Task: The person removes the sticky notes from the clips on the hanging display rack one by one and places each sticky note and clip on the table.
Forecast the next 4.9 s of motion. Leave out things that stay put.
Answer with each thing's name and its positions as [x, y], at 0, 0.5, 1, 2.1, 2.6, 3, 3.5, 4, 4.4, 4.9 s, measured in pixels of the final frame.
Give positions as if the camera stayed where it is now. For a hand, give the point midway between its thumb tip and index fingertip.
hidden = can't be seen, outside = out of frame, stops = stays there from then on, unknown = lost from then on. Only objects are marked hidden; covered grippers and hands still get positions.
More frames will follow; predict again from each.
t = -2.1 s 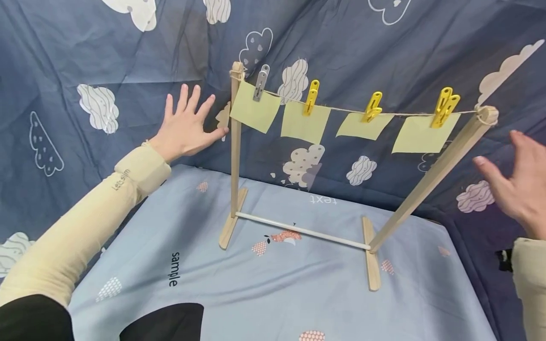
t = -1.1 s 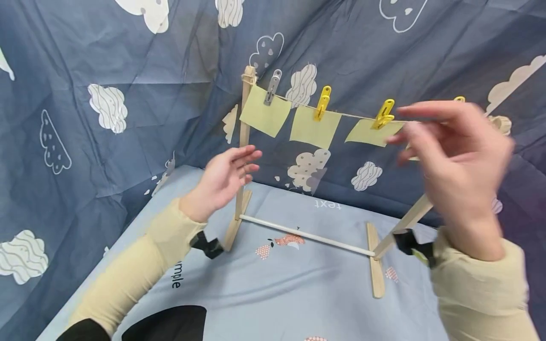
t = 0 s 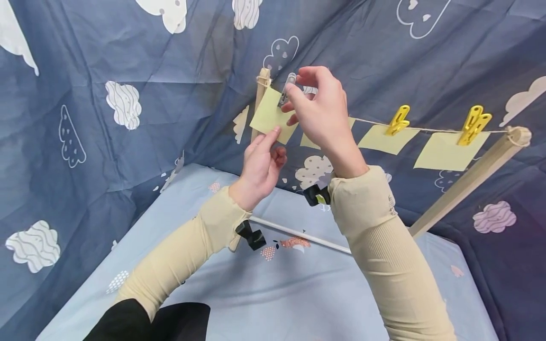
yellow sticky note: [273, 116] [276, 117] [276, 118] [278, 118] [279, 119] [280, 118] [280, 119] [278, 116] [275, 115] [279, 135]
gray clothespin: [287, 89] [286, 89] [284, 90] [285, 89] [289, 83] [291, 78] [295, 70] [323, 76] [348, 82] [396, 108]
left hand: [288, 129] [292, 131] [293, 132] [292, 133] [294, 136] [295, 134] [293, 134] [289, 133] [285, 134] [281, 148]
right hand: [301, 77] [297, 72] [295, 73] [295, 70] [301, 62] [305, 57] [310, 51] unknown

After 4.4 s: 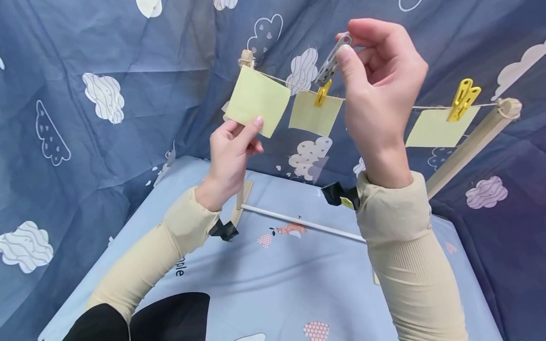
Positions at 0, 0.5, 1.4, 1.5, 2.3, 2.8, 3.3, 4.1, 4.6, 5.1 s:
yellow sticky note: [258, 101] [264, 122] [274, 167] [274, 174] [266, 203] [262, 226] [258, 243] [256, 250] stops
gray clothespin: [331, 62] [385, 86] [425, 137] [426, 143] [411, 207] [376, 241] [363, 272] [358, 273] [358, 275] [356, 279]
left hand: [270, 121] [266, 135] [268, 172] [267, 176] [262, 203] [258, 228] [256, 242] [254, 248] stops
right hand: [354, 35] [411, 63] [454, 127] [455, 134] [433, 202] [388, 234] [369, 262] [361, 270] [362, 272] [361, 277]

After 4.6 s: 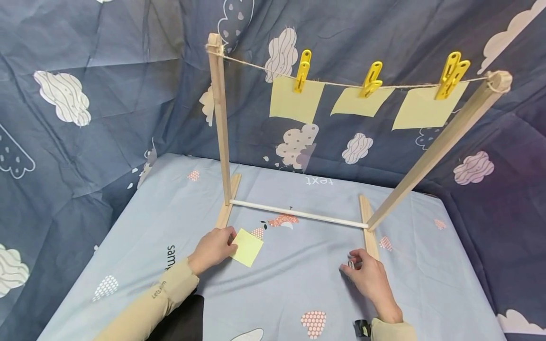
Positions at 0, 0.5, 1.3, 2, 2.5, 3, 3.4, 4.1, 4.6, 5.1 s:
gray clothespin: [351, 263] [349, 267] [350, 272] [349, 279] stops
left hand: [243, 243] [245, 243] [245, 246] [255, 205] [255, 155] [277, 130] [291, 117] stops
right hand: [355, 260] [354, 264] [357, 254] [362, 206] [362, 158] unknown

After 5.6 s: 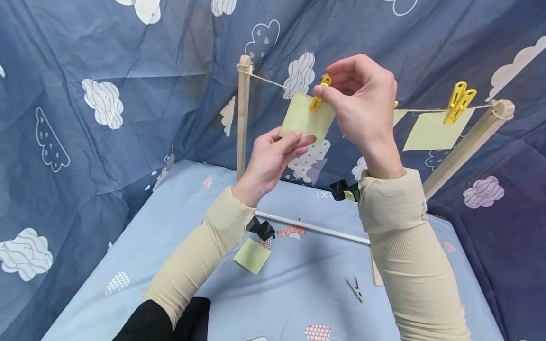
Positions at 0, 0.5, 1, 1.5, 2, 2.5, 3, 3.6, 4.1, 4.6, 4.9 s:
yellow sticky note: [308, 118] [308, 120] [307, 121] [306, 122] [305, 122] [301, 127] [295, 145] [281, 167] [276, 182] [279, 202] [281, 214]
yellow clothespin: [321, 93] [321, 92] [325, 86] [327, 81] [329, 82] [337, 88] [352, 104] [376, 136] [397, 161] [413, 184] [408, 201]
left hand: [310, 129] [310, 130] [309, 131] [309, 132] [306, 134] [301, 138] [292, 147] [281, 170] [277, 183] [279, 203] [280, 217]
right hand: [330, 79] [331, 78] [336, 72] [338, 68] [341, 68] [354, 74] [377, 90] [403, 127] [420, 155] [432, 180] [423, 199]

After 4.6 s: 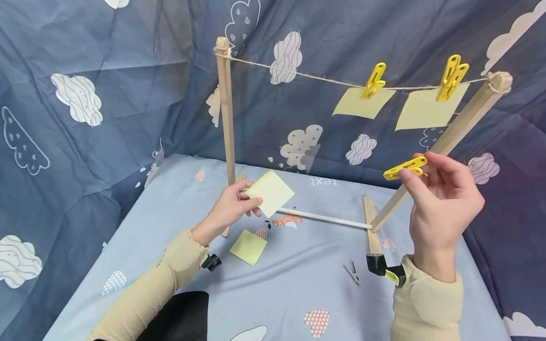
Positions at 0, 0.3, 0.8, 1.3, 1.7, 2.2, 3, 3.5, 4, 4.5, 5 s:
yellow sticky note: [270, 193] [273, 205] [268, 221] [268, 229] [270, 232] [273, 236] [275, 241] stops
yellow clothespin: [405, 169] [401, 186] [377, 217] [355, 233] [347, 244] [337, 256] [334, 261] [331, 263] [330, 264] [332, 268] [335, 271]
left hand: [270, 195] [272, 208] [270, 221] [270, 228] [272, 231] [275, 232] [278, 234] [275, 231] [274, 231] [279, 229] [285, 210]
right hand: [424, 164] [417, 183] [386, 212] [362, 228] [353, 239] [342, 254] [337, 261] [334, 263] [334, 263] [343, 253] [364, 224]

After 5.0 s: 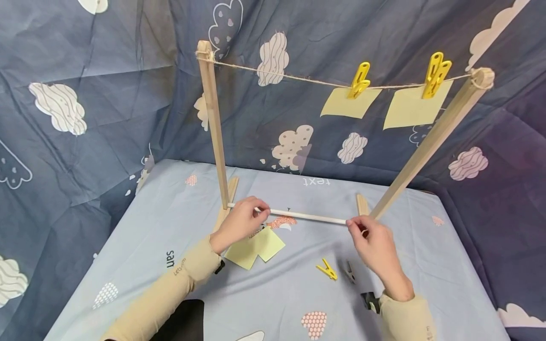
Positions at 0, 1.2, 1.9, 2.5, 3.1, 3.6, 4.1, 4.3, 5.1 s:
yellow sticky note: [350, 103] [350, 103] [350, 103] [345, 109] [343, 112] [346, 112] [345, 114] stops
yellow clothespin: [359, 81] [359, 81] [359, 81] [358, 83] [357, 85] [358, 85] [361, 80] [362, 76] [366, 68]
left hand: [277, 212] [301, 135] [332, 121] [346, 120] [347, 121] [346, 123] [344, 124] stops
right hand: [357, 224] [394, 88] [370, 73] [373, 67] [372, 70] [375, 68] [382, 64] [384, 62] [390, 56]

